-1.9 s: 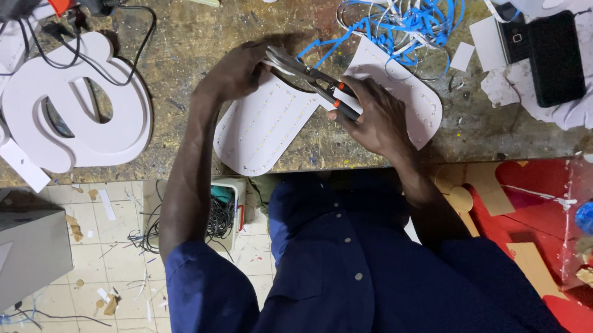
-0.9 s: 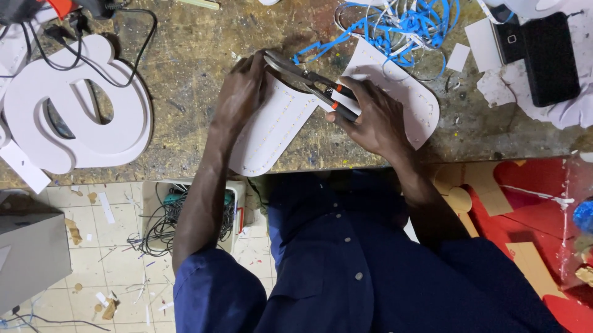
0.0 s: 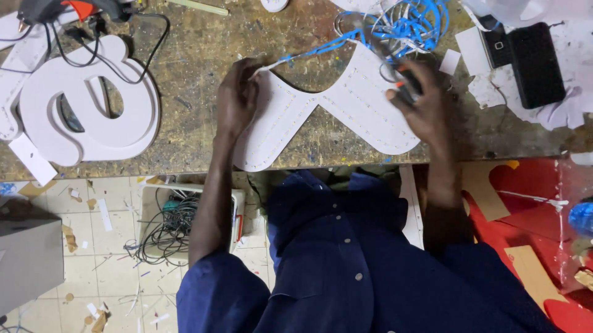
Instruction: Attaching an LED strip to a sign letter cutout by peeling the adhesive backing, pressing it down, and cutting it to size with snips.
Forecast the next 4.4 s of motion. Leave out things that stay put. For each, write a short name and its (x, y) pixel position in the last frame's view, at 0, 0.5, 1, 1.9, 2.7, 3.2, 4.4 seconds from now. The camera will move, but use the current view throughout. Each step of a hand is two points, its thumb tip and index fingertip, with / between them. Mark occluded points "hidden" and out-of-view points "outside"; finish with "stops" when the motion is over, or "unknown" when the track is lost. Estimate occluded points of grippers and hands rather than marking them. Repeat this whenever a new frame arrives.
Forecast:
snips with black and orange handles: (393, 70) (466, 73) (455, 84) (466, 96) stops
white two-lobed sign cutout: (320, 98) (320, 98) (320, 98) (317, 102) (260, 5) outside outside
tangled LED strip with blue backing: (400, 26) (407, 23) (413, 27) (401, 38) (404, 37) (416, 37) (362, 67)
white letter e cutout: (91, 106) (91, 106) (91, 106) (91, 106) (91, 106) (91, 106) (100, 115)
white rounded letter cutout: (79, 97) (79, 97) (79, 97) (79, 97) (79, 97) (79, 97) (80, 113)
left hand: (255, 79)/(259, 61) (301, 97)/(304, 95) (267, 72)/(265, 64) (317, 128)/(311, 82) (266, 21)/outside outside (180, 120)/(142, 94)
right hand: (387, 94)/(403, 61) (444, 99)/(488, 78) (430, 110)/(467, 77) (404, 55)/(396, 55) (365, 45)/(360, 38) (356, 35)/(352, 18) (216, 109)/(208, 110)

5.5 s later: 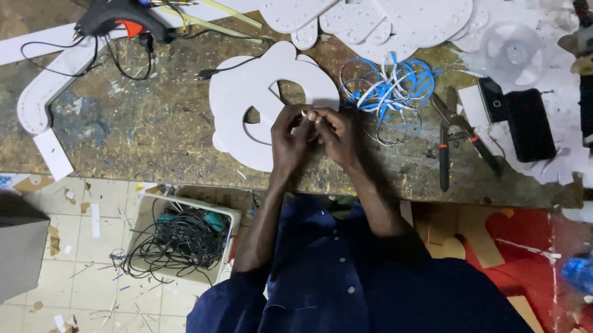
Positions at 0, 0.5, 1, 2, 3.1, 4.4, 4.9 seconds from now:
tangled LED strip with blue backing: (391, 88) (407, 92) (426, 94) (444, 102) (429, 105) (431, 108) (439, 110)
white letter e cutout: (271, 106) (271, 106) (271, 106) (287, 110) (288, 127) (298, 125) (298, 125)
white rounded letter cutout: (236, 93) (236, 93) (236, 93) (237, 100) (232, 106) stops
left hand: (315, 116)/(309, 103) (172, 68)/(174, 70) (192, 82)/(201, 90) (308, 142)/(303, 110) (273, 141)/(254, 117) (325, 140)/(329, 116) (361, 162)/(375, 122)
right hand: (316, 117)/(308, 112) (417, 87)/(418, 63) (453, 109)/(453, 64) (372, 118)/(365, 119) (369, 87)/(361, 80) (338, 99)/(329, 100) (382, 96)/(370, 95)

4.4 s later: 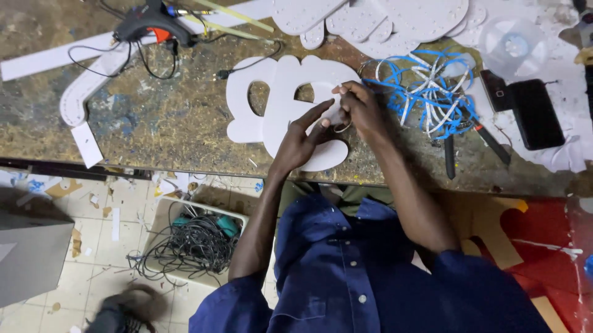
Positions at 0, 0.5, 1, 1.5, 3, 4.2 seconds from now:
tangled LED strip with blue backing: (428, 94) (434, 93) (419, 93) (420, 85) (432, 82) (411, 80)
left hand: (327, 120)/(332, 99) (357, 127)/(372, 98) (371, 168)/(373, 116) (316, 132)/(301, 100) (292, 88)/(279, 78) (284, 93)/(293, 89)
right hand: (341, 89)/(334, 90) (381, 82)/(370, 83) (359, 93)/(355, 88) (340, 97)/(335, 93) (427, 58)/(412, 58) (303, 101)/(295, 107)

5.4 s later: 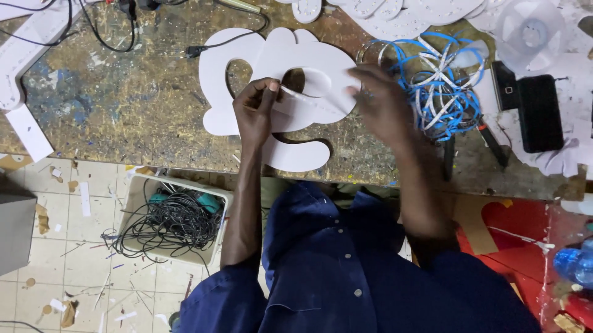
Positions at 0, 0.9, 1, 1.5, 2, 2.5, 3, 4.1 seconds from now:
left hand: (274, 82)/(278, 84) (277, 83)/(276, 84) (278, 84)/(277, 86) (277, 83)/(275, 86) (279, 83)/(277, 86) (277, 86)/(274, 87) (281, 90)/(270, 90) (315, 115)/(299, 91)
right hand: (351, 93)/(342, 73) (296, 93)/(289, 85) (296, 94)/(288, 86) (297, 97)/(285, 87) (295, 98)/(284, 88) (294, 99)/(292, 92) (307, 95)/(310, 97) (317, 105)/(319, 103)

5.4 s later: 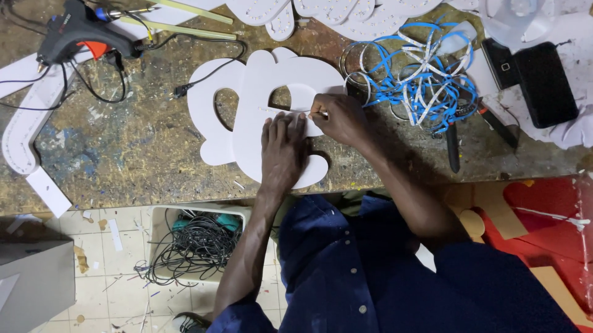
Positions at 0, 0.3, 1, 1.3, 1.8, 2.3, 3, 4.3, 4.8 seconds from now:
tangled LED strip with blue backing: (417, 79) (421, 80) (415, 81) (414, 83) (409, 84) (410, 82) (409, 82) (413, 86) (407, 87)
white letter e cutout: (285, 120) (286, 121) (259, 124) (245, 115) (243, 117) (242, 115) (243, 115) (276, 110) (269, 115)
white rounded letter cutout: (213, 113) (213, 113) (198, 95) (193, 87) (175, 105) stops
left hand: (311, 141)/(304, 115) (310, 143)/(304, 115) (237, 156)/(250, 127) (219, 127)/(220, 111) (269, 151)/(265, 134) (282, 162)/(264, 133) (295, 165)/(273, 136) (277, 180)/(286, 144) (287, 173)/(278, 147)
right hand: (314, 116)/(316, 113) (317, 111)/(313, 101) (296, 133)/(291, 130) (275, 140)/(269, 135) (278, 141)/(273, 135) (286, 133)/(286, 134) (284, 132)/(284, 135) (298, 140)/(297, 144) (297, 154)/(293, 147)

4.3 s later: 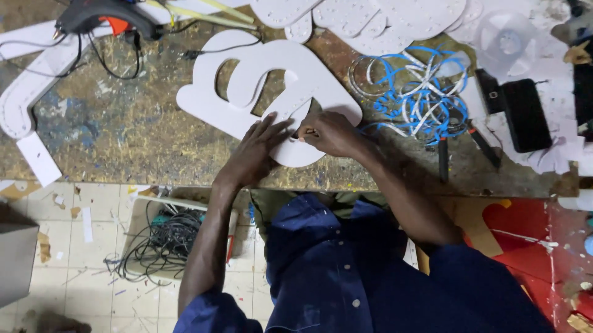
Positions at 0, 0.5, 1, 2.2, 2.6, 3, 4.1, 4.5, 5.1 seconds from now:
tangled LED strip with blue backing: (417, 94) (412, 95) (413, 95) (412, 94) (407, 93) (405, 90) (407, 94) (405, 92) (403, 90)
white letter e cutout: (287, 104) (281, 106) (283, 105) (269, 96) (265, 98) (266, 97) (256, 99) stops
white rounded letter cutout: (215, 83) (215, 83) (215, 83) (215, 83) (215, 83) (215, 83) (203, 82) stops
left hand: (280, 171)/(293, 136) (291, 164)/(285, 138) (300, 168)/(290, 140) (265, 160)/(262, 131) (278, 160)/(263, 132) (284, 161)/(266, 132) (258, 160)/(239, 131) (261, 161)/(246, 134) (271, 156)/(255, 134)
right hand: (305, 134)/(303, 137) (302, 148)/(298, 141) (303, 143)/(304, 140) (292, 137)/(293, 140) (291, 133)/(293, 132) (292, 133)/(298, 131) (284, 131)/(284, 131) stops

